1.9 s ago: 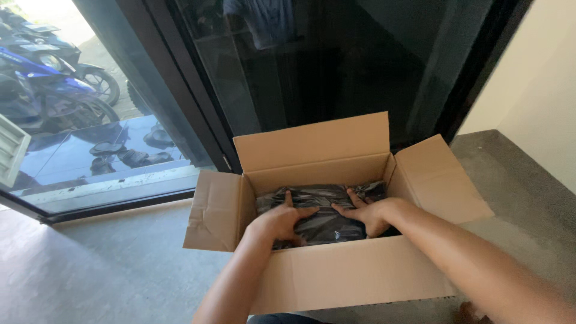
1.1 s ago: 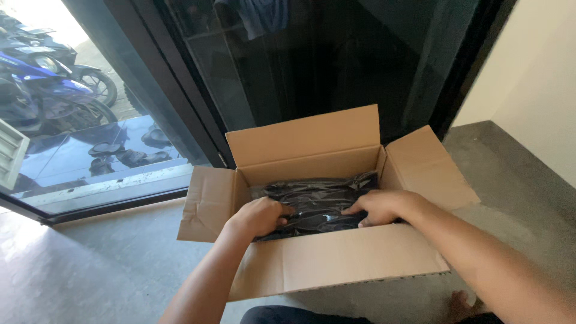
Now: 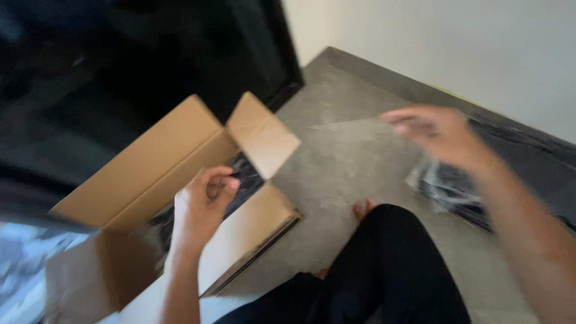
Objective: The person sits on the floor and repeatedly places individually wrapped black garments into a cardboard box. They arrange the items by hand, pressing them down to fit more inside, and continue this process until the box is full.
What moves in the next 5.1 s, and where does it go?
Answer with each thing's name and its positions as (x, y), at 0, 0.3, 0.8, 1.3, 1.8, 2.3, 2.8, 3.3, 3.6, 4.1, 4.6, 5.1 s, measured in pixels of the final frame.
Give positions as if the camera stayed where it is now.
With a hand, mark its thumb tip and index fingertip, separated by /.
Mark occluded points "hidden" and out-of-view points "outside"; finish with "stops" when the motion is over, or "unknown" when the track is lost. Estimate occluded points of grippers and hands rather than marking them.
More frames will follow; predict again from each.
black garment in clear plastic bag: (527, 171) (527, 171) (523, 181) (527, 187) (530, 194) (527, 197) (516, 202) (515, 205) (512, 200) (489, 183) (414, 120) (193, 165)
left hand: (236, 188)/(230, 178) (399, 172)/(400, 161) (429, 184)/(419, 176) (415, 186)/(421, 182) (424, 188)/(421, 185) (430, 185)/(427, 186) (426, 185)/(419, 192) (447, 175)/(441, 183) (447, 173)/(444, 174) (421, 156)/(421, 149) (344, 96)/(349, 93) (77, 199)/(98, 172)
right hand: (400, 134)/(388, 125) (575, 181)/outside outside outside outside outside outside outside outside (560, 202)/(569, 197) (496, 112)/(479, 115) (282, 97)/(284, 85)

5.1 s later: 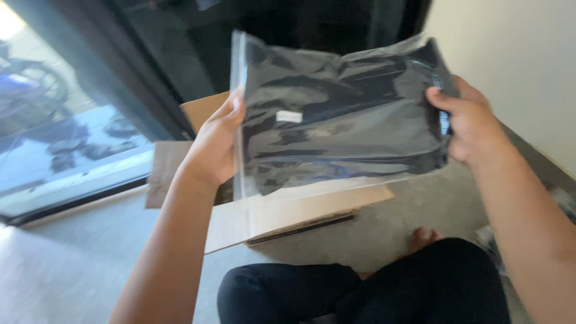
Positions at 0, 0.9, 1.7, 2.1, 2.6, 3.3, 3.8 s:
black garment in clear plastic bag: (340, 117) (267, 148) (261, 156) (264, 159) (282, 166) (275, 161) (274, 162)
left hand: (242, 102)/(260, 89) (227, 166)/(205, 136) (251, 192)/(247, 195) (261, 199)/(261, 156) (261, 216)/(270, 176) (271, 207)/(267, 170) (276, 208)/(288, 194)
right hand: (428, 96)/(432, 87) (327, 147)/(342, 132) (336, 181)/(328, 177) (327, 184)/(305, 153) (338, 197)/(304, 170) (331, 196)/(302, 166) (319, 209)/(299, 197)

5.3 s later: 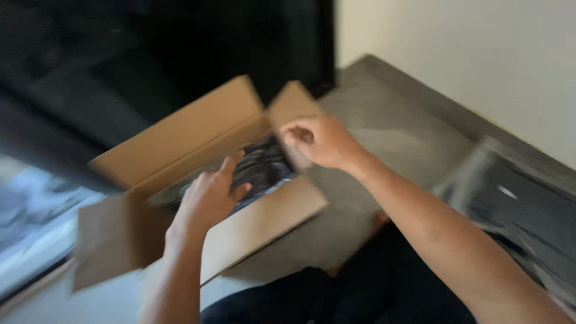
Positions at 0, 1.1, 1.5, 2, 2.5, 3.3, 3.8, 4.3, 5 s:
black garment in clear plastic bag: (522, 212) (441, 187) (436, 193) (480, 203) (470, 174) (224, 171) (215, 185) (208, 194) (215, 193)
left hand: (247, 195)/(241, 162) (365, 195)/(355, 187) (371, 187)/(362, 192) (403, 177)/(398, 169) (415, 131)/(419, 125) (155, 194)/(151, 166) (179, 217)/(142, 205) (207, 225)/(192, 216) (207, 229)/(220, 218)
right hand: (289, 146)/(286, 137) (505, 208)/(517, 203) (486, 189)/(499, 193) (546, 212)/(561, 214) (517, 190)/(522, 190) (315, 107)/(318, 83) (274, 135)/(278, 113) (279, 171)/(267, 151) (281, 196)/(290, 196)

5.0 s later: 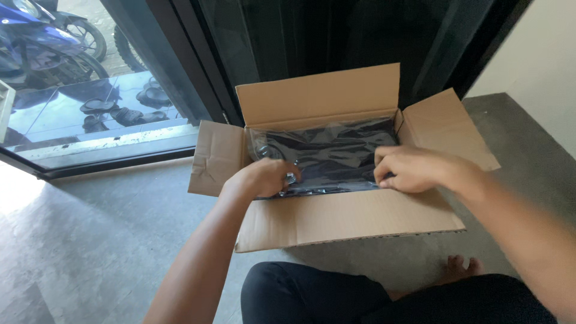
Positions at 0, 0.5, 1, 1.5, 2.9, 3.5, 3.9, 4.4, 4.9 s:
black garment in clear plastic bag: (328, 159) (332, 161) (326, 165) (326, 171) (328, 165) (329, 169) (327, 167) stops
left hand: (289, 189)/(301, 185) (302, 197)/(297, 153) (292, 184)/(307, 153) (282, 203)/(305, 159) (288, 212)/(320, 184) (287, 183)/(301, 156) (267, 210)/(278, 169) (282, 200)/(280, 190) (292, 176)/(289, 160)
right hand: (380, 191)/(386, 194) (373, 181)/(365, 165) (375, 203)/(343, 154) (369, 211)/(341, 162) (364, 204)/(329, 185) (380, 208)/(342, 159) (390, 201)/(372, 177) (394, 191)/(395, 197) (383, 170)/(376, 165)

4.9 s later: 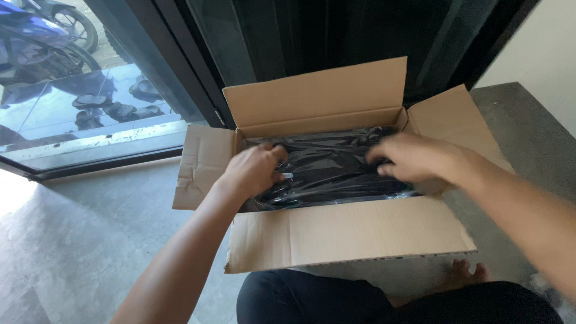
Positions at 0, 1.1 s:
left hand: (286, 182)/(283, 163) (307, 189)/(292, 185)
right hand: (383, 176)/(376, 170) (388, 192)/(369, 179)

